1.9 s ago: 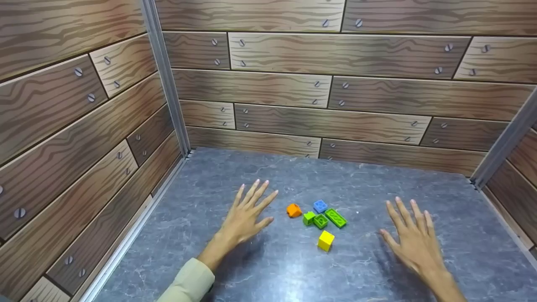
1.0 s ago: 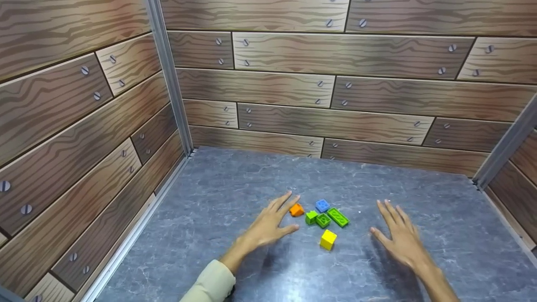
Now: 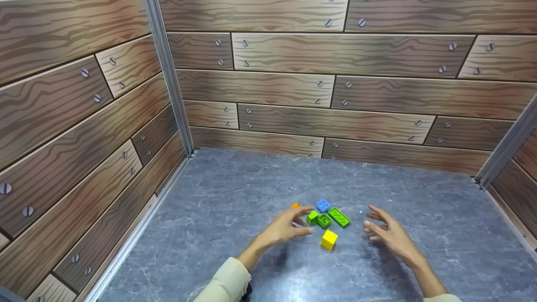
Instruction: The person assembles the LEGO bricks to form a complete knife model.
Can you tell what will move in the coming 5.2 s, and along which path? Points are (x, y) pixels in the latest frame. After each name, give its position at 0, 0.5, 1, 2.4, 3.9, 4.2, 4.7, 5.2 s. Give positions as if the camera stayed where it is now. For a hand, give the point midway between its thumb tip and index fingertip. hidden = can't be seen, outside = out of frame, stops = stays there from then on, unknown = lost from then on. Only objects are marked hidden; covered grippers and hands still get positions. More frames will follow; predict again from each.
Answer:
left hand: (321, 221) (334, 232) (337, 237) (336, 245) stops
right hand: (371, 214) (361, 217) (354, 220) (344, 220) (357, 209) (357, 210) (356, 212) (350, 217)

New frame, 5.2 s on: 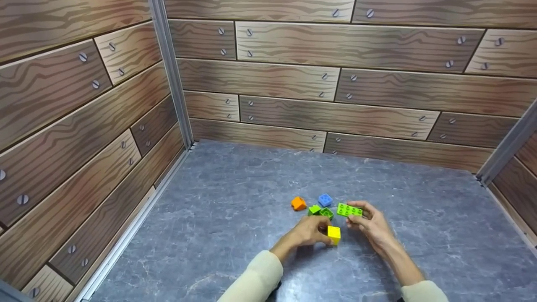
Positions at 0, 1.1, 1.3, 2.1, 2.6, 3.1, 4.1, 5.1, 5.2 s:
long green flat brick: (350, 211) (338, 225) (336, 227) stops
right hand: (353, 212) (343, 226) (342, 227) (341, 229) (337, 229) stops

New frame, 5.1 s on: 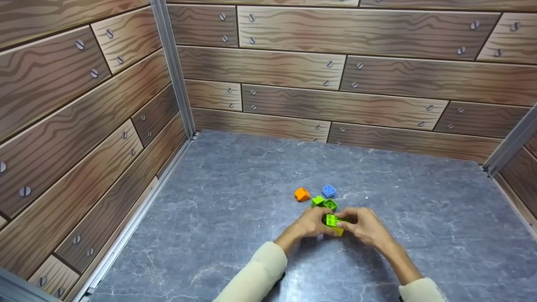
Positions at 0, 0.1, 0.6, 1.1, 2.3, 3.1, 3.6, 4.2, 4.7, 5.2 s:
green square brick: (330, 205) (330, 205) (330, 205) (330, 205) (330, 205) (330, 205) (330, 205) (330, 204) (336, 204) (343, 203)
right hand: (341, 223) (341, 223) (342, 222) (341, 221) (348, 207) (342, 206) (335, 206) (334, 207) (338, 204) (345, 204)

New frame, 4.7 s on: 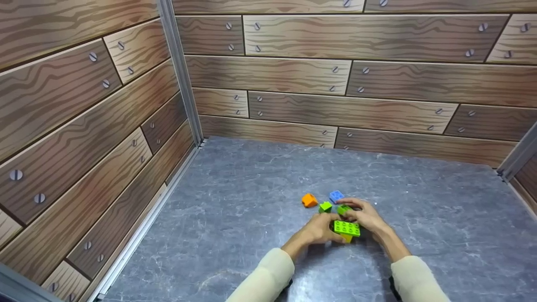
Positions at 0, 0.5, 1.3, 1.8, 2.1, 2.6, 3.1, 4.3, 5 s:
green square brick: (344, 210) (351, 209) (358, 208) (359, 210) (357, 210) (357, 209) (354, 212) (349, 223) (348, 224)
right hand: (347, 210) (354, 210) (361, 206) (363, 213) (361, 214) (361, 211) (357, 213) (351, 225) (351, 226)

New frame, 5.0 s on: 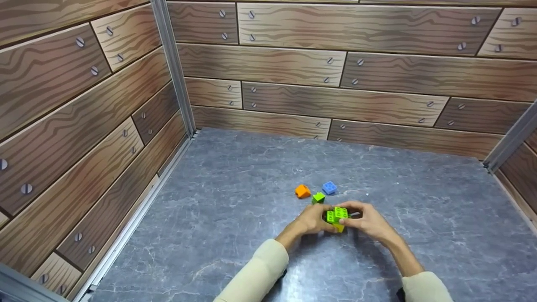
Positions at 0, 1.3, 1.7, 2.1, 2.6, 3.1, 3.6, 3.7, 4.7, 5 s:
left hand: (342, 223) (342, 223) (342, 224) (342, 223) (342, 224) (337, 225) (326, 215) (323, 209) (328, 201) (330, 203)

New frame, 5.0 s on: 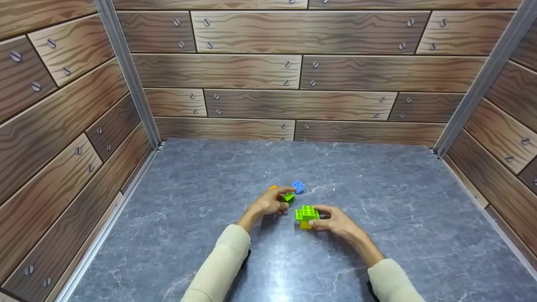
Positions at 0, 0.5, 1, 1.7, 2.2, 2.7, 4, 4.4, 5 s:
green square brick: (289, 197) (289, 200) (287, 200) (289, 193) (290, 190) (293, 191) (309, 204) stops
left hand: (299, 201) (299, 202) (296, 201) (298, 195) (299, 193) (302, 192) (319, 206) stops

